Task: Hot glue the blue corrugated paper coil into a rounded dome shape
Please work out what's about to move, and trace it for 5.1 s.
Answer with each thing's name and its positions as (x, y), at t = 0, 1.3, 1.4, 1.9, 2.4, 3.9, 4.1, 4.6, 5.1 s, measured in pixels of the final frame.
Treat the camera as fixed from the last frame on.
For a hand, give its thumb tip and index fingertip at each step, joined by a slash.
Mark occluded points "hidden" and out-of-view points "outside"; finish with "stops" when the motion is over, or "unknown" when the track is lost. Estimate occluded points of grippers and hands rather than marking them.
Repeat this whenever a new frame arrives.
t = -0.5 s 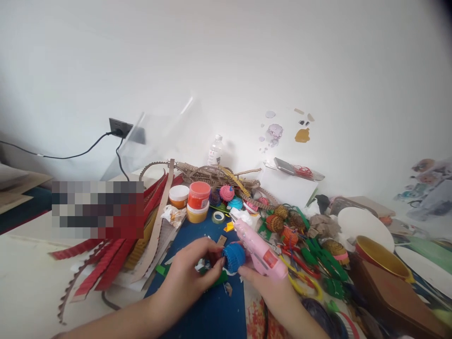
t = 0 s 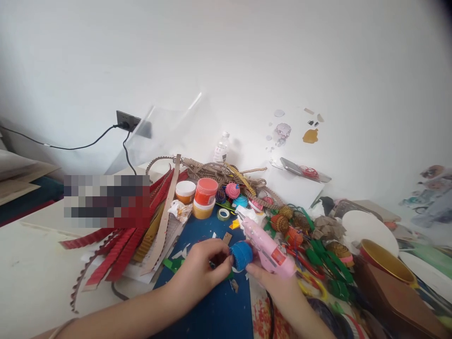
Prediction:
blue corrugated paper coil: (242, 255) (243, 254) (244, 254) (243, 250) (236, 252) (241, 278) stops
pink hot glue gun: (267, 248) (276, 257) (277, 257) (272, 251) (278, 249) (275, 271) (276, 266) (269, 280) (276, 273)
left hand: (230, 259)/(230, 269) (241, 251)/(244, 245) (243, 252)/(244, 248) (243, 260)/(240, 236) (238, 264)/(235, 240) (245, 272)/(246, 288) (245, 269)/(248, 284) (241, 265)/(234, 286) (243, 263)/(238, 289)
right hand: (244, 266)/(245, 244) (254, 260)/(256, 242) (254, 259)/(257, 240) (251, 261)/(255, 236) (256, 255)/(257, 239) (253, 265)/(254, 260) (254, 263)/(254, 258) (258, 266)/(254, 267) (255, 265)/(254, 257)

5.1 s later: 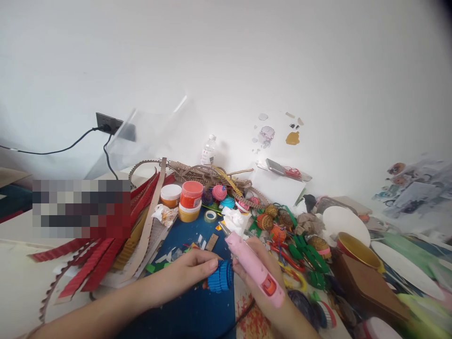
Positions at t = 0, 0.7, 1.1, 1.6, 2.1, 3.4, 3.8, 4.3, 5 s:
blue corrugated paper coil: (220, 277) (219, 271) (220, 274) (220, 268) (222, 265) (218, 258) (216, 278) (216, 272) (212, 248)
pink hot glue gun: (254, 269) (251, 266) (249, 265) (243, 268) (248, 265) (251, 260) (240, 271) (245, 263) (237, 243)
left hand: (223, 263)/(220, 288) (224, 257)/(224, 281) (225, 261)/(222, 286) (226, 259)/(231, 257) (224, 252)/(229, 260) (221, 273)/(223, 247) (215, 292)/(225, 270) (217, 287)/(225, 264) (210, 260)/(217, 235)
right hand: (235, 263)/(235, 256) (236, 263)/(235, 258) (236, 260)/(235, 257) (228, 276)/(230, 254) (234, 267)/(233, 253) (236, 256)/(236, 247) (230, 269)/(232, 268) (232, 265)/(233, 265) (242, 253)/(240, 247)

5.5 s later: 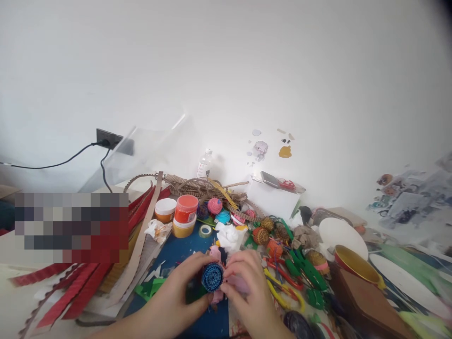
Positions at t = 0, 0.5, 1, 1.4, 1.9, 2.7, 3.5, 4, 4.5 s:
blue corrugated paper coil: (213, 276) (214, 278) (214, 276) (217, 281) (215, 269) (214, 269) (201, 248) (191, 238) (203, 251)
pink hot glue gun: (225, 281) (225, 281) (225, 281) (225, 281) (225, 281) (225, 281) (219, 273) (234, 257) (252, 252)
left hand: (210, 290)/(218, 261) (212, 290)/(223, 273) (213, 290)/(221, 262) (219, 298)/(222, 267) (221, 281)/(224, 284) (221, 281)/(225, 266) (201, 245)/(205, 254) (190, 233)/(202, 238) (209, 258)/(209, 236)
right hand: (227, 279)/(225, 279) (228, 274)/(230, 283) (226, 277)/(222, 272) (234, 274)/(228, 283) (254, 253)/(249, 263) (214, 285)/(217, 295) (222, 283)/(223, 262) (243, 264)/(234, 251) (276, 248)/(250, 251)

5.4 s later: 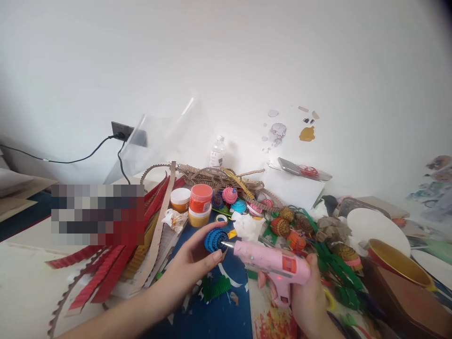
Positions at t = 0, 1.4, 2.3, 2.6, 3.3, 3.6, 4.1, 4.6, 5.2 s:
blue corrugated paper coil: (216, 242) (215, 240) (217, 238) (234, 266) (214, 237) (212, 230) (204, 225) (196, 217) (195, 217)
pink hot glue gun: (271, 264) hidden (248, 259) (257, 266) (257, 266) (253, 263) (234, 280) (228, 292) (252, 275)
crumpled white tissue: (247, 227) (247, 227) (247, 227) (247, 227) (247, 227) (247, 227) (236, 235) (223, 243) (221, 244)
left hand: (224, 251)/(225, 226) (226, 249)/(224, 225) (211, 231)/(225, 231) (229, 258)/(237, 247) (210, 230)/(222, 229) (210, 229)/(212, 219) (200, 225)/(207, 217) (191, 216)/(197, 210) (194, 218)/(195, 210)

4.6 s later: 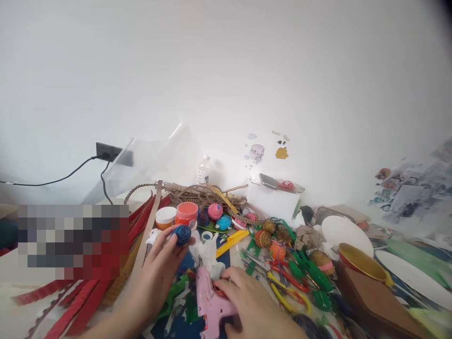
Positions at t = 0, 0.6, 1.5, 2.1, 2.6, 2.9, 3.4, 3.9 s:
blue corrugated paper coil: (182, 234) (180, 235) (195, 249) (195, 255) (190, 256) (196, 256) (203, 261) (202, 257)
pink hot glue gun: (210, 301) (229, 281) (260, 257) (254, 255) (250, 259) (250, 258) (248, 260) (248, 266)
crumpled white tissue: (206, 255) (203, 255) (200, 283) stops
left hand: (177, 234)/(183, 228) (180, 235)/(181, 228) (200, 256)/(193, 236) (201, 260)/(193, 244) (197, 257)/(192, 246) (203, 261)/(200, 246) (205, 271)/(204, 253) (201, 264)/(204, 251)
right hand: (228, 321)/(214, 293) (235, 294)/(233, 282) (249, 261)/(250, 255) (246, 260)/(245, 257) (246, 262)/(247, 268) (246, 262)/(248, 269) (245, 264)/(246, 271) (244, 268)/(245, 271)

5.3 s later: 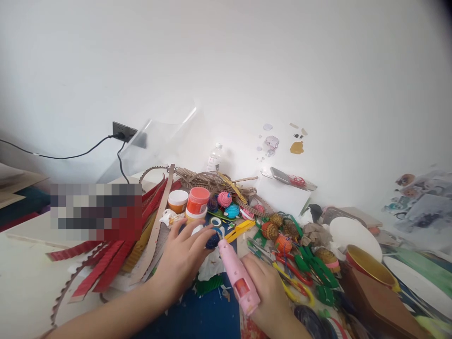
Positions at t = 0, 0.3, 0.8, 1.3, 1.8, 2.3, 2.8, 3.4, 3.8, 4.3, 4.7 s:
blue corrugated paper coil: (210, 237) (210, 232) (224, 256) (229, 260) (226, 265) (228, 263) (229, 268) (226, 266) (222, 265) (227, 259) (223, 258)
pink hot glue gun: (237, 276) (240, 270) (258, 262) (259, 256) (245, 263) (246, 258) (247, 255) (249, 254) (244, 264) (252, 260) (263, 262)
crumpled white tissue: (212, 265) (212, 265) (206, 231) (207, 238) stops
left hand: (207, 241)/(216, 233) (209, 238)/(212, 222) (220, 266)/(223, 237) (229, 277)/(229, 257) (229, 278)/(223, 267) (226, 276)/(226, 258) (228, 274)/(232, 255) (228, 292)/(229, 250) (225, 279)/(231, 252) (222, 269)/(229, 247) (224, 263)/(229, 246)
right hand: (241, 276)/(239, 280) (244, 269)/(242, 274) (242, 263)/(247, 240) (241, 266)/(242, 246) (232, 273)/(233, 254) (234, 270)/(236, 254) (235, 265)/(236, 254) (238, 262)/(241, 261) (237, 270)/(237, 268) (238, 265)/(238, 260) (246, 265)/(245, 256)

